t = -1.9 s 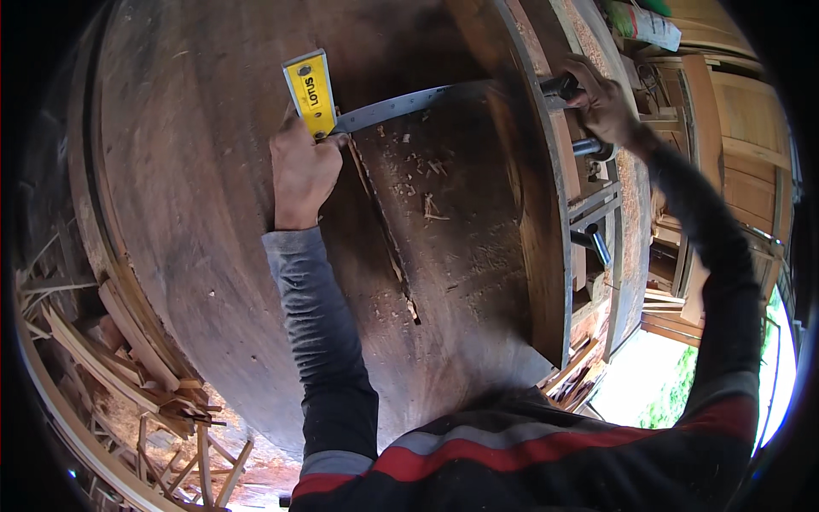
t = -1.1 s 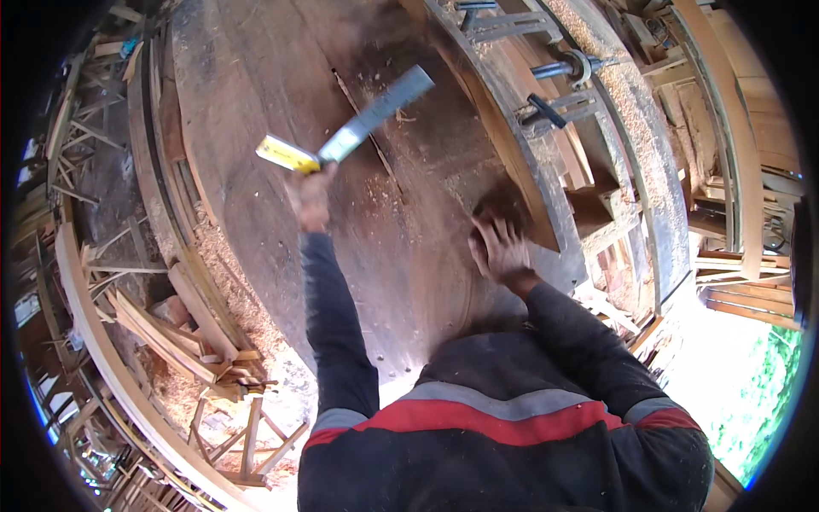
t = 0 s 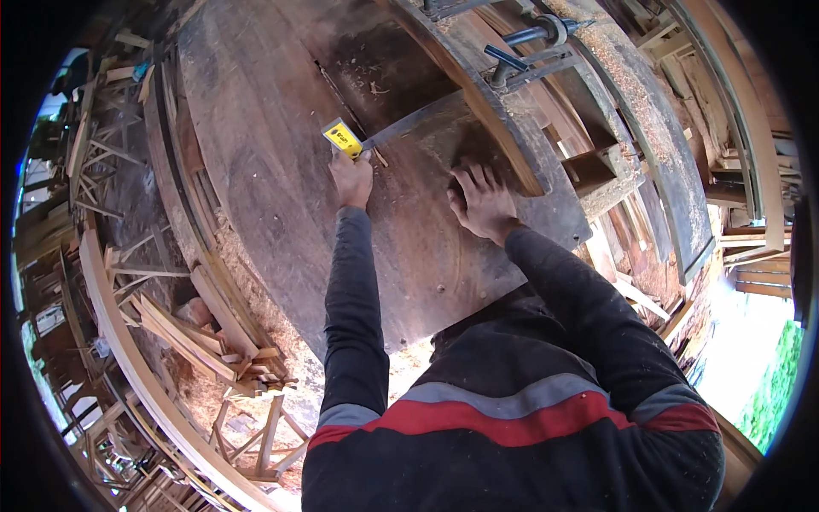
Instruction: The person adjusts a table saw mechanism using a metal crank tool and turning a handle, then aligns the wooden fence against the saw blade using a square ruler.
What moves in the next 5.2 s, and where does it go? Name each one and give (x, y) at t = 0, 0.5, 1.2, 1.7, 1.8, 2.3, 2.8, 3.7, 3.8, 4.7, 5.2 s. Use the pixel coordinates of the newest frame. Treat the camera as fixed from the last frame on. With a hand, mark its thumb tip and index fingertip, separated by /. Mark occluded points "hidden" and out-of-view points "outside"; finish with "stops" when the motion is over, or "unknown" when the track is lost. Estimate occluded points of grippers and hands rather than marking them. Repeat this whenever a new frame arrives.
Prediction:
try square with yellow handle: (381, 137) (381, 136) (383, 133) (396, 126) (379, 138) (381, 132) (383, 129) (380, 131) (381, 132) (380, 138) (388, 139)
metal crank handle: (505, 59) (505, 59) (505, 59) (516, 48) (512, 52) (497, 71) (472, 97) (472, 97) (472, 97) (466, 74) (481, 50)
left hand: (367, 151)/(355, 150) (369, 149)/(355, 147) (368, 149)/(349, 145) (378, 141)/(357, 133) (359, 157)/(340, 155) (365, 149)/(347, 144) (370, 143)/(352, 143) (363, 148)/(345, 141) (364, 148)/(346, 140) (364, 152)/(343, 147) (369, 154)/(353, 149)
right hand: (457, 193)/(457, 171) (455, 192)/(457, 169) (459, 192)/(461, 171) (510, 33)/(519, 32) (476, 66)/(479, 61) (520, 71)/(486, 40) (513, 157)/(488, 135) (498, 120)/(478, 90) (505, 85)/(495, 51) (504, 71)/(489, 40) (486, 58)/(526, 66)

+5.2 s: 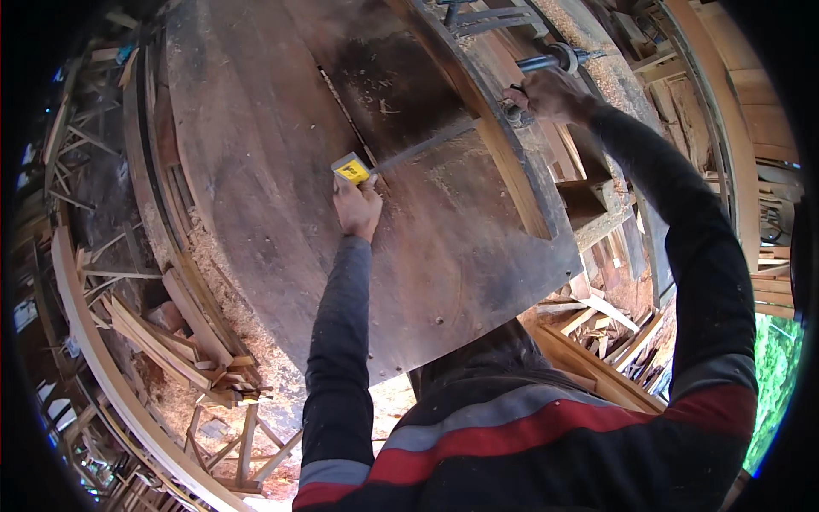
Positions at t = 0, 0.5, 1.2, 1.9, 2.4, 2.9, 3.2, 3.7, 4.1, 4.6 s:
try square with yellow handle: (390, 164) (323, 113) (333, 72) (328, 71) (330, 71) (324, 71) (324, 71) (325, 71) (325, 71) (331, 72)
metal crank handle: (517, 97) (506, 92) (512, 101) (498, 89) (501, 87) (504, 88) (505, 87) (508, 89) (510, 90) (508, 100)
left hand: (370, 177)/(352, 171) (304, 133)/(299, 133) (320, 82)/(301, 70) (311, 71)/(303, 67) stops
right hand: (506, 93)/(542, 105) (516, 101)/(538, 113) (529, 108)/(547, 118) (514, 99)/(517, 103) (515, 100)/(518, 104) (516, 99)/(517, 102) (515, 99)/(516, 101) (517, 101)/(518, 104) (517, 100)/(517, 103) (508, 87)/(513, 90)

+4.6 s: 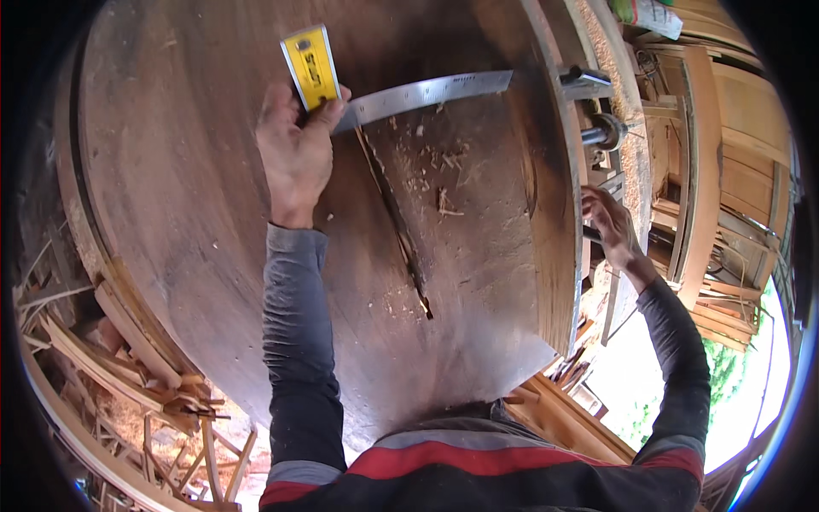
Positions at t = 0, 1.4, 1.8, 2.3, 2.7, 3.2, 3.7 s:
try square with yellow handle: (374, 106) (369, 108) (370, 107) (379, 104) (375, 103) (374, 106) (337, 104)
metal crank handle: (587, 77) (587, 77) (587, 77) (585, 80) (591, 79) (582, 79) (605, 84)
left hand: (342, 96)/(326, 80) (339, 98)/(325, 79) (341, 95)/(326, 76) (344, 97)/(333, 81) (344, 95)/(332, 76) (339, 98)/(328, 82) (296, 105)/(284, 90)
right hand: (590, 203)/(582, 191) outside (565, 31)/(548, 0) (568, 65)/(565, 39) (603, 104)/(591, 52) (574, 87)/(584, 66) (580, 193)/(603, 160)

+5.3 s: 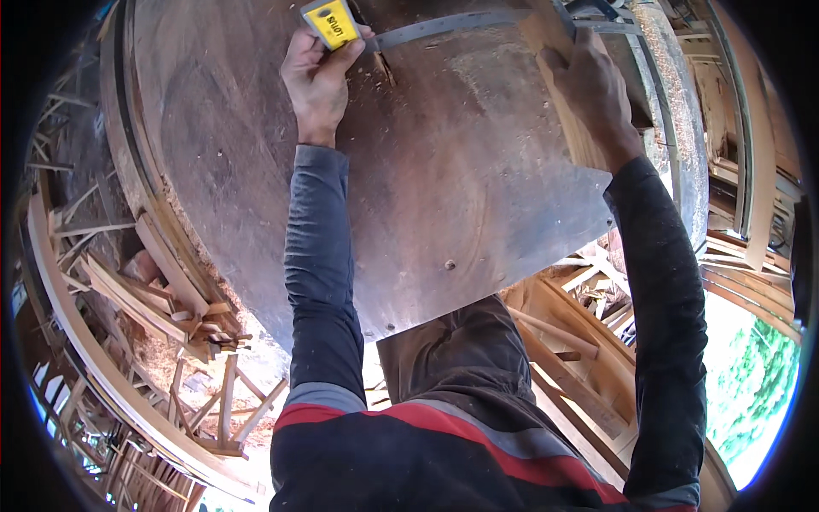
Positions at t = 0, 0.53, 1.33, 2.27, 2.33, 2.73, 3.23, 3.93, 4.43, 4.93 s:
try square with yellow handle: (399, 36) (399, 42) (403, 40) (396, 44) (391, 46) (396, 40) (389, 45) (392, 45) (387, 36) (419, 41)
wooden saw fence: (548, 45) (550, 45) (550, 47) (549, 39) (549, 39) (549, 39) (546, 41) outside stops
metal crank handle: (562, 17) (562, 17) (562, 17) outside outside outside outside outside (582, 7) (588, 16)
left hand: (359, 39)/(346, 20) (361, 44)/(347, 28) (364, 43)/(349, 27) (363, 50)/(346, 36) (360, 54)/(343, 40) (367, 45)/(351, 30) (355, 51)/(340, 36) (363, 48)/(348, 37) (358, 45)/(341, 32) (383, 53)/(374, 37)
right hand: (547, 48)/(576, 41) (545, 49)/(575, 40) (547, 49)/(579, 38) outside outside (655, 63)/(641, 49) (615, 54)/(608, 43) (632, 36)/(633, 20) outside/(580, 1) (596, 25)/(602, 7)

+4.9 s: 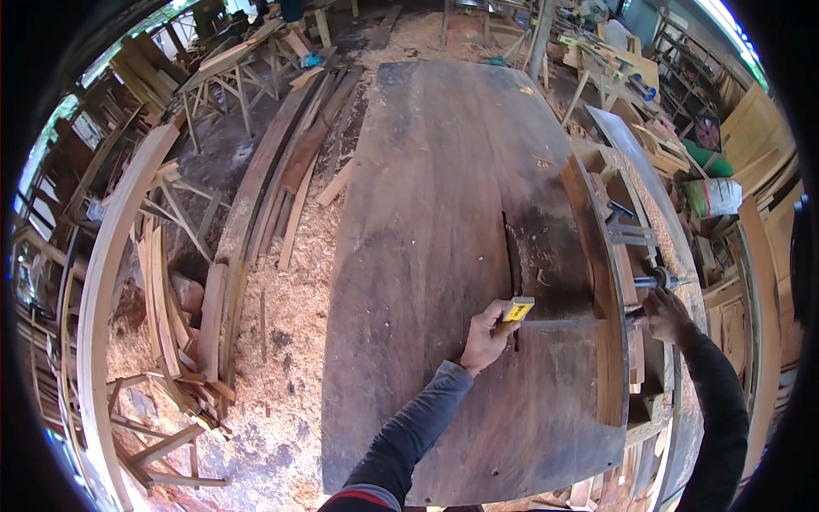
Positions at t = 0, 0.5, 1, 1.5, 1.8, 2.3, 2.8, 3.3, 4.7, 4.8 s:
try square with yellow handle: (540, 324) (539, 323) (535, 321) (532, 320) (500, 214) (513, 217) (511, 218) (511, 218) (475, 209) (452, 232)
left hand: (517, 322)/(518, 310) (519, 319)/(519, 306) (518, 319)/(519, 305) (499, 323)/(494, 309) (477, 209)/(471, 200) (499, 207)/(494, 200) (500, 208)/(495, 199) (499, 208)/(495, 199) (459, 205)/(451, 205) (436, 231)/(425, 230)
right hand: (640, 322)/(648, 308) (639, 297)/(644, 302) (631, 299)/(634, 303) (633, 290)/(631, 301) (637, 286)/(639, 297) (638, 293)/(642, 306) (639, 294)/(643, 310) (638, 294)/(642, 308) (633, 293)/(634, 303) (634, 292)/(635, 299)

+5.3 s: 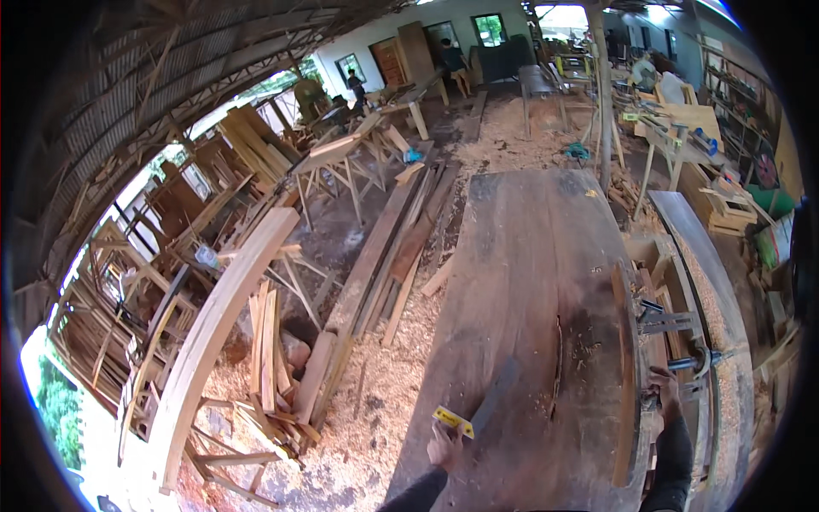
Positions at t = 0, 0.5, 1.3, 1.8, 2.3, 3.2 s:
metal crank handle: (650, 307) (650, 307) (642, 304) (641, 296) (632, 294) (648, 301)
right hand: (654, 375)/(652, 368) (658, 376)/(660, 379) (639, 317)/(641, 306) (641, 299)/(642, 291) (635, 308)/(643, 293) (662, 369)/(663, 375)

